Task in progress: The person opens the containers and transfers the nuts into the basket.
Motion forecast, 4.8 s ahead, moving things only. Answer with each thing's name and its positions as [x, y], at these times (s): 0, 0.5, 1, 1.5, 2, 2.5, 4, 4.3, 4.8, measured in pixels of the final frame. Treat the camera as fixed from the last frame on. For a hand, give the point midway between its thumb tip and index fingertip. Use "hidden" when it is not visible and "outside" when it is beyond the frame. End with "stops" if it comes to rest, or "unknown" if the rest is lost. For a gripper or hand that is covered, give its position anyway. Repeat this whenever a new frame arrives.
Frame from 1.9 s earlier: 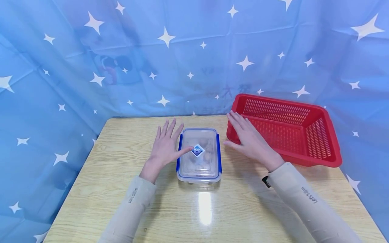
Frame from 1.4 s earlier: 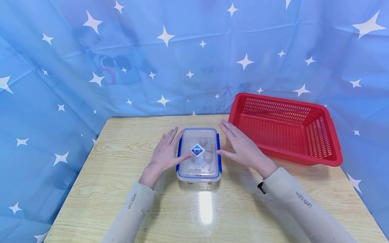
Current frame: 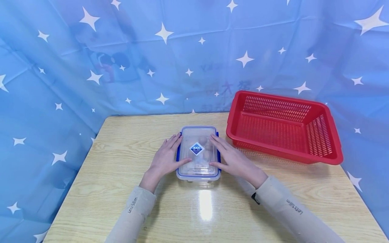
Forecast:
right hand: [214, 151] [216, 152] [216, 151] [217, 148] [218, 147] [220, 147] [222, 149] [222, 149] [225, 148]

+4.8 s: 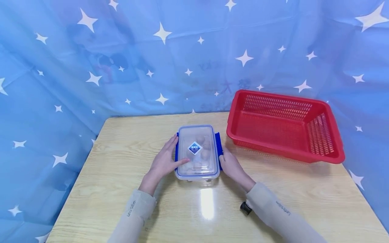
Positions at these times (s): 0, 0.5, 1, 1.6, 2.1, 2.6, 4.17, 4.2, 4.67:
right hand: [226, 148] [224, 146] [222, 151] [220, 153] [217, 158] [215, 160] unknown

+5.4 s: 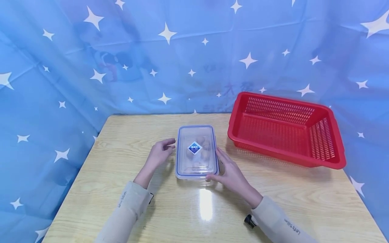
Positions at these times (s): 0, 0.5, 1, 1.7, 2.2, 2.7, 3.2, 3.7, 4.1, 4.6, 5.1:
clear plastic lid with blue seal: [197, 151] [197, 150] [197, 151] [197, 150] [197, 150] [197, 147] [196, 144] [196, 139] [195, 134] [195, 126] [192, 125]
left hand: [178, 145] [182, 149] [183, 149] [183, 148] [183, 148] [183, 146] [182, 142] [181, 137] [179, 132] [176, 128] [170, 126]
right hand: [216, 161] [218, 156] [220, 156] [220, 154] [220, 154] [221, 152] [221, 149] [221, 144] [220, 140] [222, 134] [225, 128]

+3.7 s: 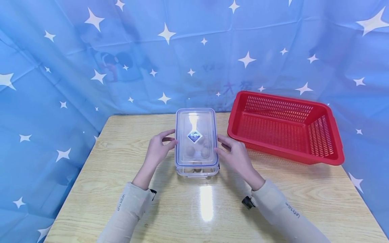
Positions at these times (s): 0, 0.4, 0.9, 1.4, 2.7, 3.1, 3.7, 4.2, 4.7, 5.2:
clear plastic lid with blue seal: [196, 138] [195, 132] [194, 124] [192, 124] [182, 129] [166, 137] [150, 145] [145, 151] [144, 153] [144, 156]
left hand: [181, 136] [179, 131] [177, 127] [170, 125] [161, 133] [146, 140] [132, 148] [127, 153] [127, 156] [128, 158]
right hand: [220, 142] [220, 138] [222, 132] [224, 126] [207, 138] [190, 147] [169, 157] [161, 157] unknown

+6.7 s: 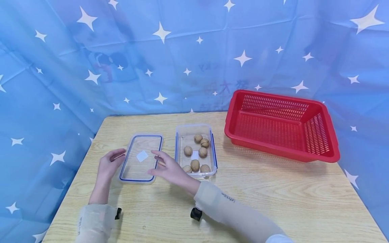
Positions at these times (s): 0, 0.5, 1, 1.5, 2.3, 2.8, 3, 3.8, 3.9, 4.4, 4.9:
brown walnut: [205, 142] [205, 142] [197, 144] [191, 146] [187, 152] [185, 148] [186, 144] [196, 124] [199, 122] [213, 113] [228, 113]
left hand: [128, 153] [139, 149] [148, 150] [158, 151] [178, 154] [183, 156] [184, 157] [186, 161] [186, 160] unknown
right hand: [154, 160] [174, 144] [193, 137] [194, 145] [188, 152] [187, 148] [187, 144] [198, 122] [200, 120] [215, 113] [230, 112]

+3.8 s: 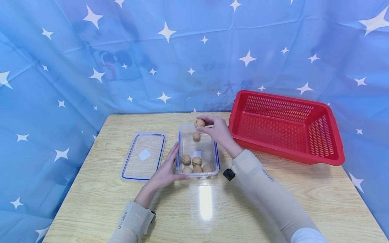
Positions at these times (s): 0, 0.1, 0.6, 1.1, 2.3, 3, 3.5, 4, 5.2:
brown walnut: [200, 124] [202, 122] [217, 113] [231, 114] [245, 118] [245, 123] [243, 132] hidden hidden
right hand: [201, 122] [204, 120] [219, 113] [234, 113] [249, 117] [249, 122] [248, 132] [247, 135] [243, 119]

